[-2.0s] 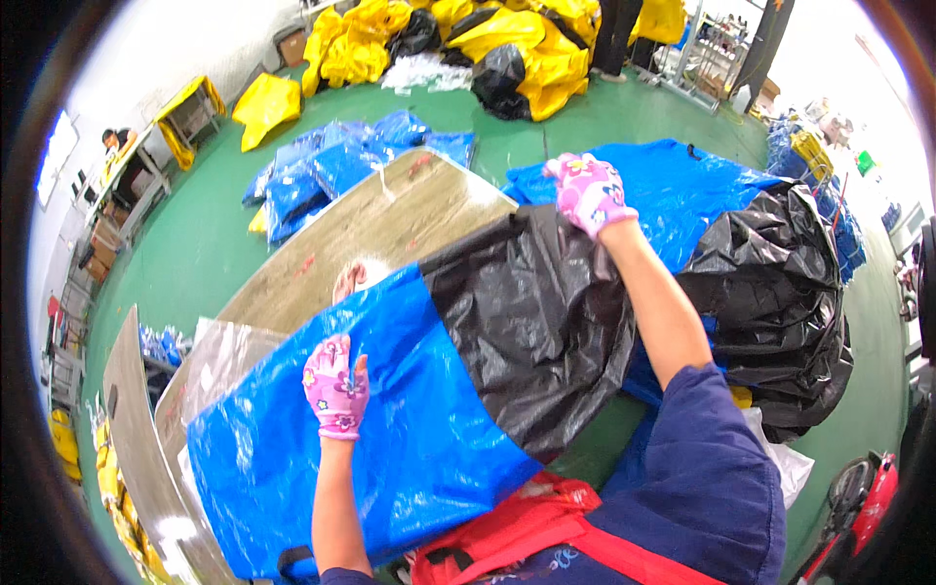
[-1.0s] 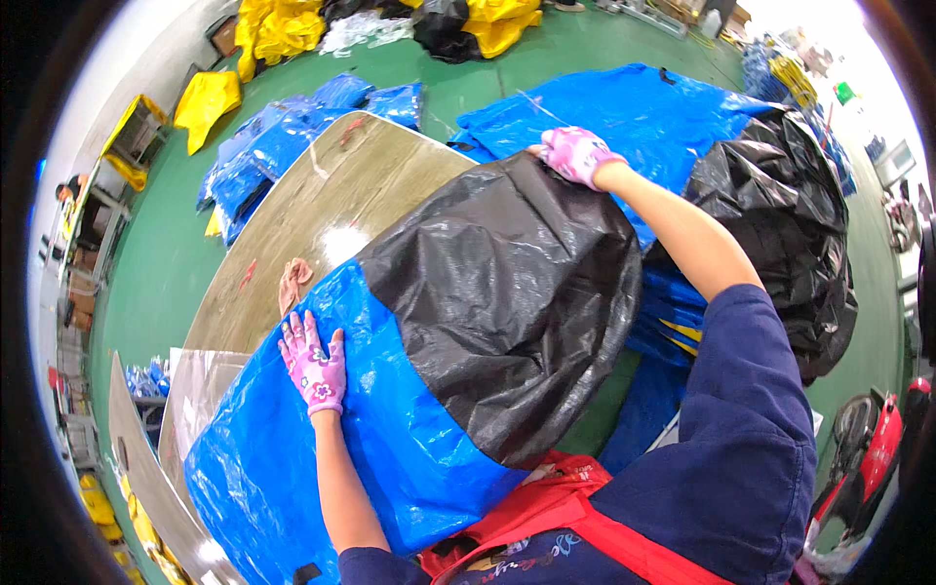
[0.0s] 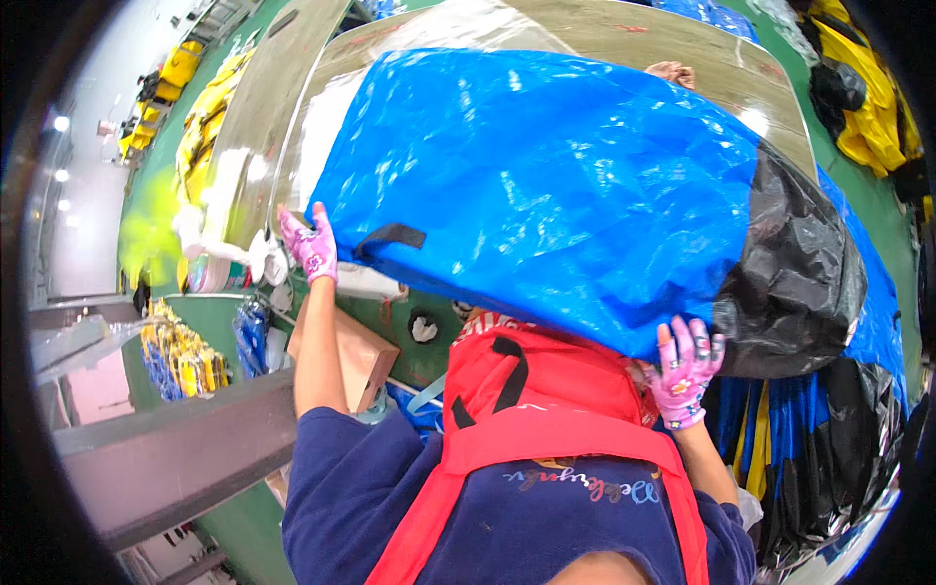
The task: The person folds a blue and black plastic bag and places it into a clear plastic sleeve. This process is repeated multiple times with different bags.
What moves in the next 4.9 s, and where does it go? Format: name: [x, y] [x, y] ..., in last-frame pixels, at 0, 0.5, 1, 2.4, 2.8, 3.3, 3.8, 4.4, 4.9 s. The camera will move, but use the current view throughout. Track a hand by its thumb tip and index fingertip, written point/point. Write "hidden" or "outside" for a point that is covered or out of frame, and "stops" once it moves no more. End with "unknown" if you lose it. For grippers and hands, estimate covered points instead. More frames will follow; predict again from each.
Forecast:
blue and black plastic bag: [585, 205] [572, 204] [613, 220] [587, 193] [605, 199] [659, 197] [660, 201] [636, 191] [513, 178]
left hand: [324, 211]/[294, 205] [324, 257]/[334, 246] [318, 269]/[313, 264] [320, 263]/[311, 240] [332, 203]/[312, 200] [656, 228]/[666, 177] [667, 213]/[669, 161] [727, 222]/[729, 174] [598, 256]/[601, 203]
right hand: [639, 362]/[657, 324] [689, 336]/[676, 316] [725, 345]/[722, 328] [769, 193]/[792, 202] [736, 190]/[763, 200] [814, 274]/[826, 225] [790, 230]/[803, 248] [795, 235]/[803, 233] [643, 226]/[620, 186]

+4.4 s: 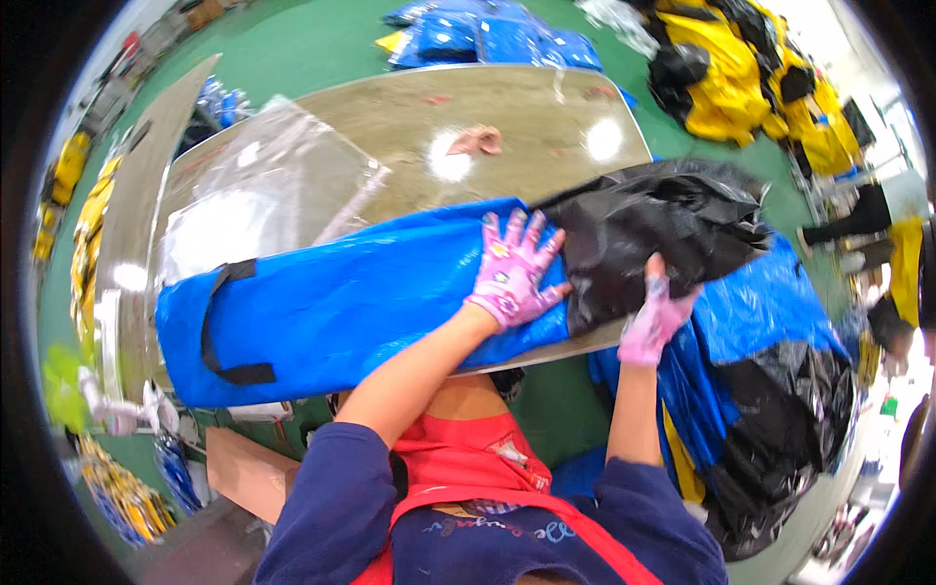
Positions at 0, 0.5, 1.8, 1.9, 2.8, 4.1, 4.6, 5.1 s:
blue and black plastic bag: [453, 285] [326, 311] [300, 313] [356, 286] [429, 322] [497, 366] [505, 366] [381, 407]
clear plastic sleeve: [285, 183] [285, 183] [285, 183] [285, 183] [285, 183] [282, 232] [311, 279] [301, 267]
left hand: [561, 283]/[555, 232] [427, 365]/[418, 311] [158, 335]/[182, 307] [272, 270]/[300, 257] [442, 259]/[452, 225] [374, 165]/[372, 118] [340, 325]/[343, 292] [329, 341]/[335, 304]
right hand: [641, 274]/[653, 265] [459, 330]/[418, 303] [318, 323]/[310, 293] [325, 329]/[317, 302] [495, 369]/[500, 308] [542, 436]/[542, 407] [561, 430]/[557, 398] [450, 446]/[457, 422]

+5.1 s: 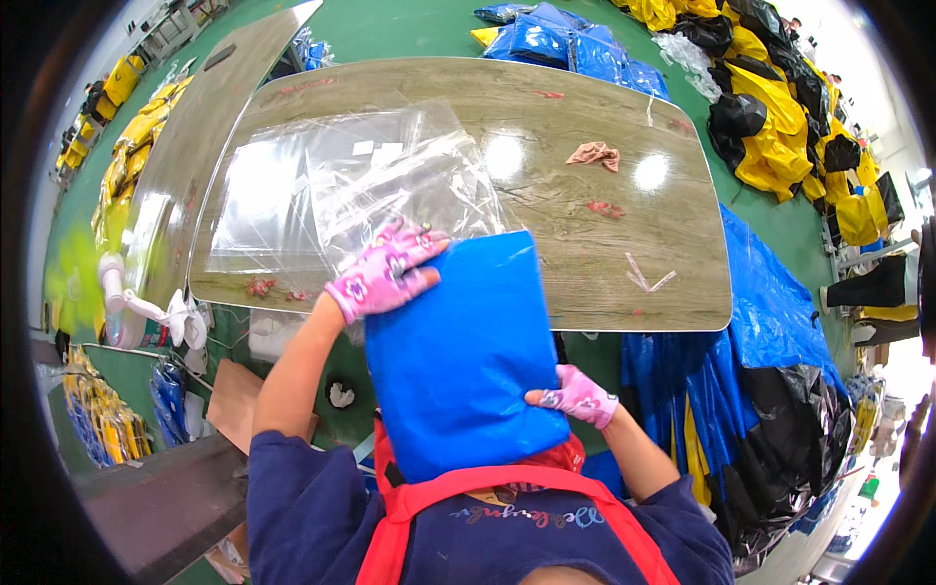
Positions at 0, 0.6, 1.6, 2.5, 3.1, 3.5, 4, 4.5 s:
blue and black plastic bag: [465, 351] [457, 351] [464, 357] [458, 353] [451, 353] [482, 364] [484, 369] [475, 373]
clear plastic sleeve: [409, 205] [393, 194] [415, 196] [413, 190] [427, 204] [485, 244] [494, 266] [483, 338]
left hand: [433, 275]/[442, 244] [427, 290]/[430, 251] [426, 300]/[428, 262] [412, 316]/[409, 271] [359, 282]/[345, 255] [423, 398]/[425, 377] [415, 336]/[408, 332] [403, 341]/[408, 332]
right hand: [526, 398]/[526, 381] [491, 202]/[497, 205] [504, 256]/[505, 253] [526, 251]/[519, 243] [500, 282]/[505, 253] [539, 397]/[542, 380] [555, 325]/[551, 320] [547, 400]/[528, 359]

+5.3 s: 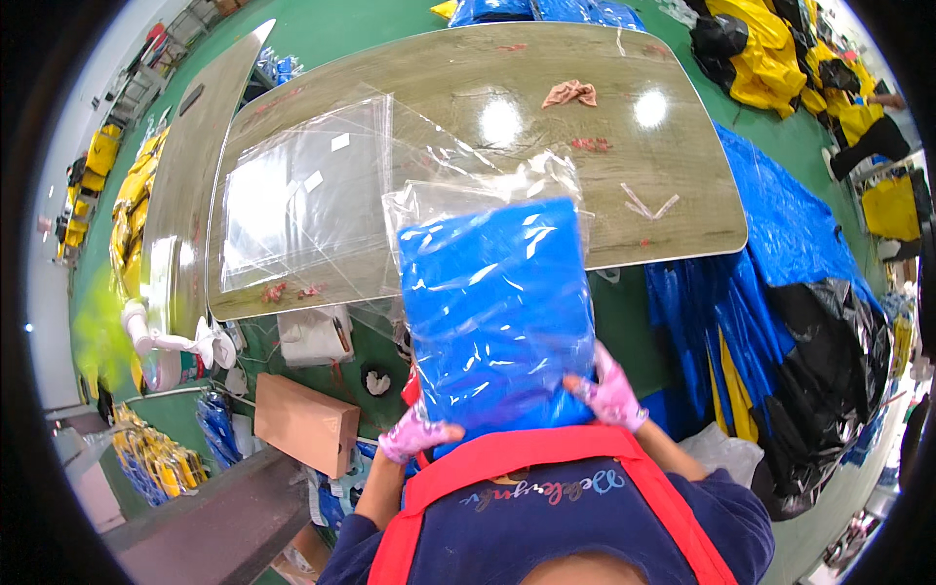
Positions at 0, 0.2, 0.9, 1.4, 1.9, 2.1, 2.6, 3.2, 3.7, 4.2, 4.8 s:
blue and black plastic bag: [497, 319] [480, 254] [460, 160] [526, 64] [537, 88] [506, 144] [545, 99] [511, 248] [505, 291] [509, 282] [505, 275]
clear plastic sleeve: [490, 285] [467, 230] [452, 161] [516, 55] [520, 84] [495, 147] [538, 117] [511, 248] [503, 276] [506, 265] [505, 260]
left hand: [462, 427]/[454, 373] [458, 347]/[433, 310] [664, 288]/[668, 224] [584, 250]/[557, 207] [573, 309]/[559, 244] [605, 195]/[653, 37] [388, 17]/[434, 1] [336, 60]/[375, 93] [422, 174]/[420, 182] [409, 163]/[427, 163] [351, 161]/[370, 164]
right hand: [564, 384]/[575, 330] [603, 304]/[576, 281] [614, 253]/[632, 209] [705, 135]/[687, 120] [681, 134]/[703, 100] [609, 174]/[644, 75] [769, 88]/[749, 70] [693, 102]/[681, 87] [463, 222]/[472, 185] [433, 147]/[439, 146] [589, 102]/[568, 112]

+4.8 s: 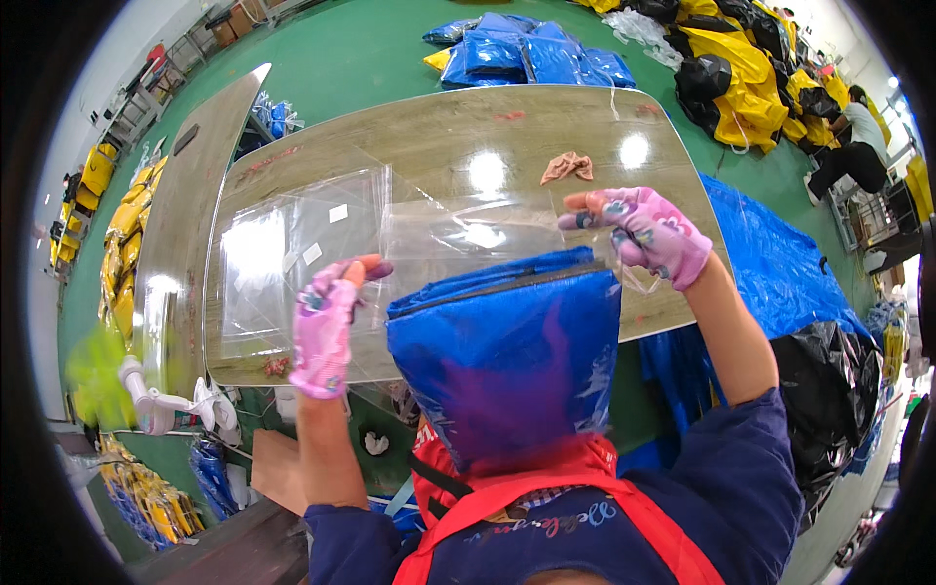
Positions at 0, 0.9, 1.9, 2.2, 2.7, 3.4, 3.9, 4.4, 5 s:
blue and black plastic bag: [507, 358] [519, 359] [592, 39] [640, 48] [640, 48] [640, 48] [640, 48] [640, 48] hidden
blue and black plastic bag: [775, 278] [775, 278] [775, 278] [775, 278] [799, 308] [797, 297] [905, 234] [694, 337] [576, 233]
clear plastic sleeve: [507, 344] [519, 359] [592, 39] [640, 48] [640, 48] [640, 48] [640, 48] [640, 48] hidden
clear plastic sleeve: [453, 234] [453, 234] [429, 271] [377, 261] [415, 267] [397, 334] [397, 334] [397, 334] hidden
left hand: [359, 260]/[376, 259] [520, 383]/[486, 286] [369, 192]/[360, 196] [292, 238]/[277, 217] [392, 297]/[389, 257] [398, 353]/[386, 308] [521, 229]/[565, 245] [568, 226]/[545, 190] [207, 295]/[192, 284]
right hand: [598, 204]/[574, 209] [650, 356]/[633, 357] [524, 349]/[520, 308] [490, 288]/[484, 261] [738, 306]/[737, 305] [754, 317]/[751, 312] unknown

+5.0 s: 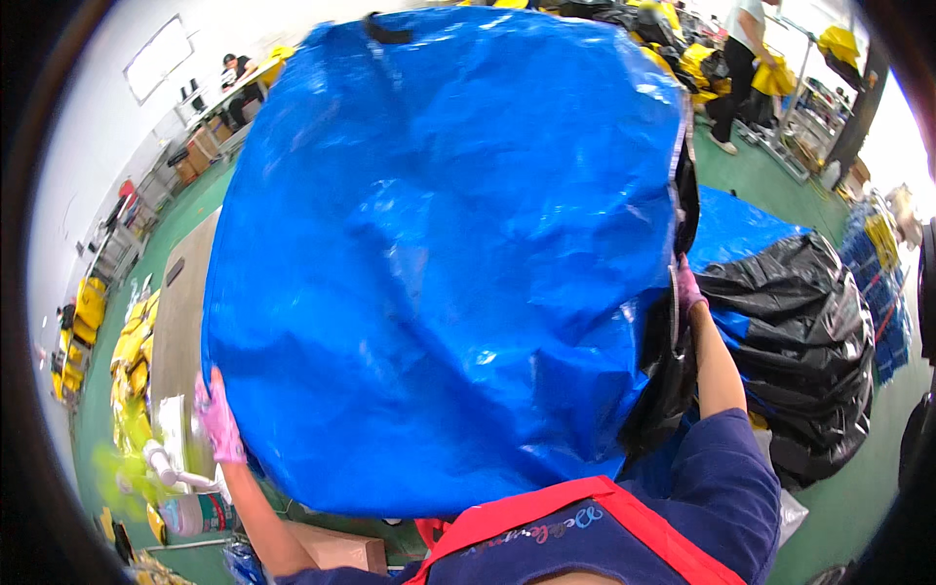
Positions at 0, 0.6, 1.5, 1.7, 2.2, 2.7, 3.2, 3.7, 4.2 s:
blue and black plastic bag: [453, 263] [395, 326] [395, 291] [355, 283] [361, 314] [381, 325] [335, 356] [370, 342] [410, 326]
left hand: [215, 370]/[202, 369] [396, 323]/[384, 285] [424, 331]/[415, 298] [425, 330]/[417, 299] [387, 322]/[366, 294] [393, 371]/[370, 344] [209, 434]/[222, 423] [268, 424]/[236, 402] [372, 340]/[353, 311]
right hand: [662, 259]/[679, 252] [445, 333]/[427, 306] [556, 240]/[571, 218] [381, 169]/[377, 129] [528, 342]/[514, 327] [491, 371]/[457, 361] [454, 347]/[445, 309] [446, 355]/[426, 323] [518, 224]/[520, 197]

